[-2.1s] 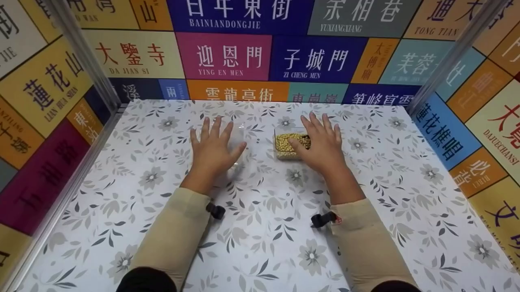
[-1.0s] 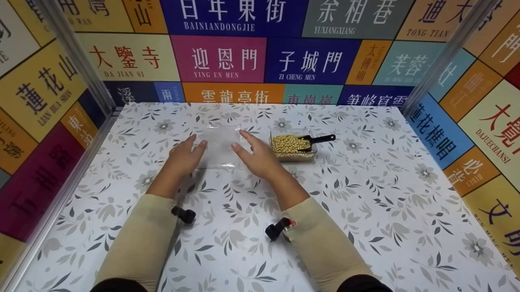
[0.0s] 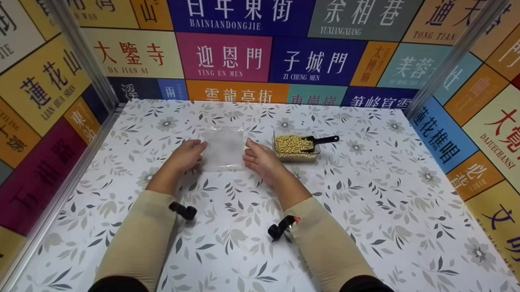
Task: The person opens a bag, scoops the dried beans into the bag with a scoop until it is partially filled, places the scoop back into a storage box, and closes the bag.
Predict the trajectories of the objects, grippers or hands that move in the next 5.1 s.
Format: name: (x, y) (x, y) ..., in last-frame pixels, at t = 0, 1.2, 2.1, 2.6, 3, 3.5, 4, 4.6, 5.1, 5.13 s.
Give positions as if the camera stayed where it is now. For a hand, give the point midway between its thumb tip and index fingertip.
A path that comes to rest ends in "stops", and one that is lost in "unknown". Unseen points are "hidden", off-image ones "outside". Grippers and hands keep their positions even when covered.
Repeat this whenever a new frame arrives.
clear plastic zip bag: (223, 148) (230, 142) (274, 129) (275, 131) (274, 139) (278, 146) (283, 148) stops
left hand: (209, 138) (214, 135) (256, 124) (257, 125) (256, 126) (263, 125) (279, 125) (284, 116) stops
right hand: (252, 138) (257, 137) (302, 126) (301, 130) (300, 132) (306, 123) (307, 117) (292, 112) (287, 117) (287, 117)

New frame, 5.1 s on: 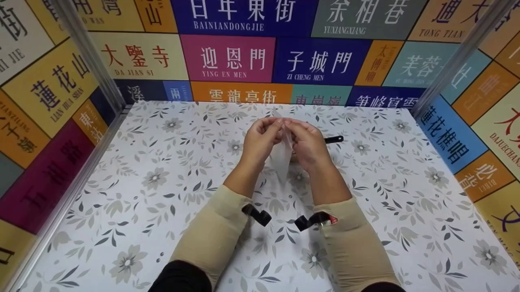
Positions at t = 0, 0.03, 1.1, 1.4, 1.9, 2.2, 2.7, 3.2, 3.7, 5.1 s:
right hand: (290, 117) (290, 117) (287, 120) (288, 119) (289, 121) (291, 122) (293, 123) (294, 123) (298, 122) (306, 119)

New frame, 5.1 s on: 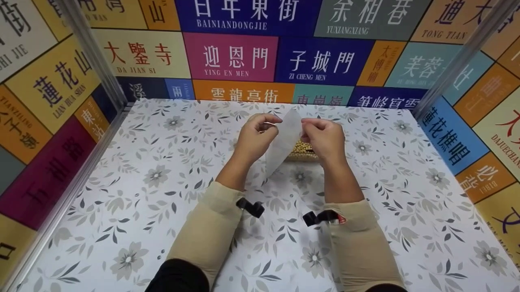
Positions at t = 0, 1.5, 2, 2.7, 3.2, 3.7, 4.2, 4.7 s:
clear plastic zip bag: (282, 144) (276, 145) (257, 140) stops
black plastic scoop: (337, 139) (337, 139) (337, 139) (337, 139) (315, 142) stops
left hand: (283, 121) (283, 128) (260, 124) stops
right hand: (308, 118) (305, 118) (309, 116) (334, 118) (331, 130) (327, 136) stops

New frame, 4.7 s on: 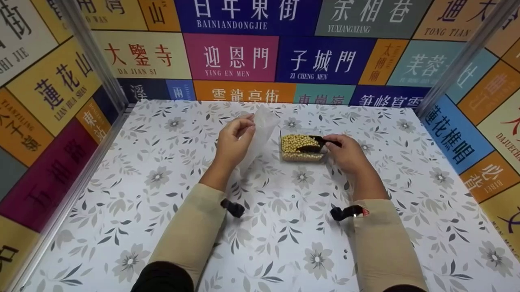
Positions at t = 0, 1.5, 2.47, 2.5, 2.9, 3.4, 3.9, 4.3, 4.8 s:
black plastic scoop: (314, 144) (313, 128) (282, 111) (281, 110) (280, 109) (285, 107) (312, 123) (318, 140) (315, 146)
right hand: (330, 137) (332, 125) (302, 102) (302, 101) (300, 98) (306, 98) (333, 115) (338, 132) (333, 138)

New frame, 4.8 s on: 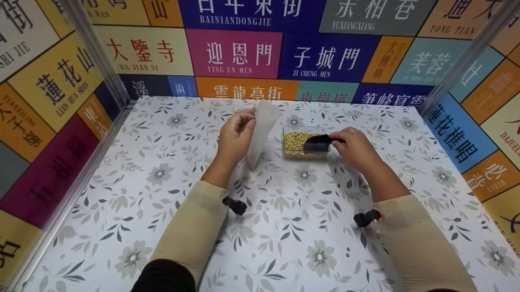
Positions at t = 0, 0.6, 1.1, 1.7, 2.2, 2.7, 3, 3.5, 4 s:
black plastic scoop: (318, 144) (315, 144) (311, 144) (311, 143) (309, 142) (314, 135) (315, 128) (313, 114) (288, 105)
right hand: (336, 136) (329, 138) (323, 140) (325, 138) (326, 137) (332, 133) (335, 127) (334, 112) (308, 97)

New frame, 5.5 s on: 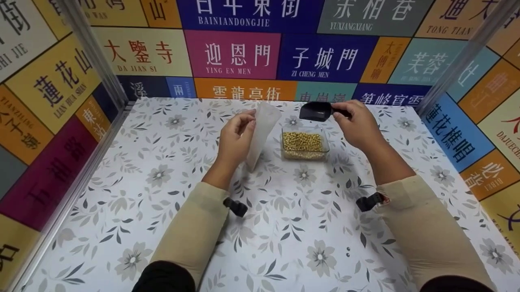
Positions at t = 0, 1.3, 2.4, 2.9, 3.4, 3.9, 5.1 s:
black plastic scoop: (317, 111) (314, 136) (306, 140) (302, 140) (304, 138) (309, 136) (308, 109)
right hand: (338, 106) (330, 129) (318, 133) (315, 134) (320, 131) (329, 130) (329, 104)

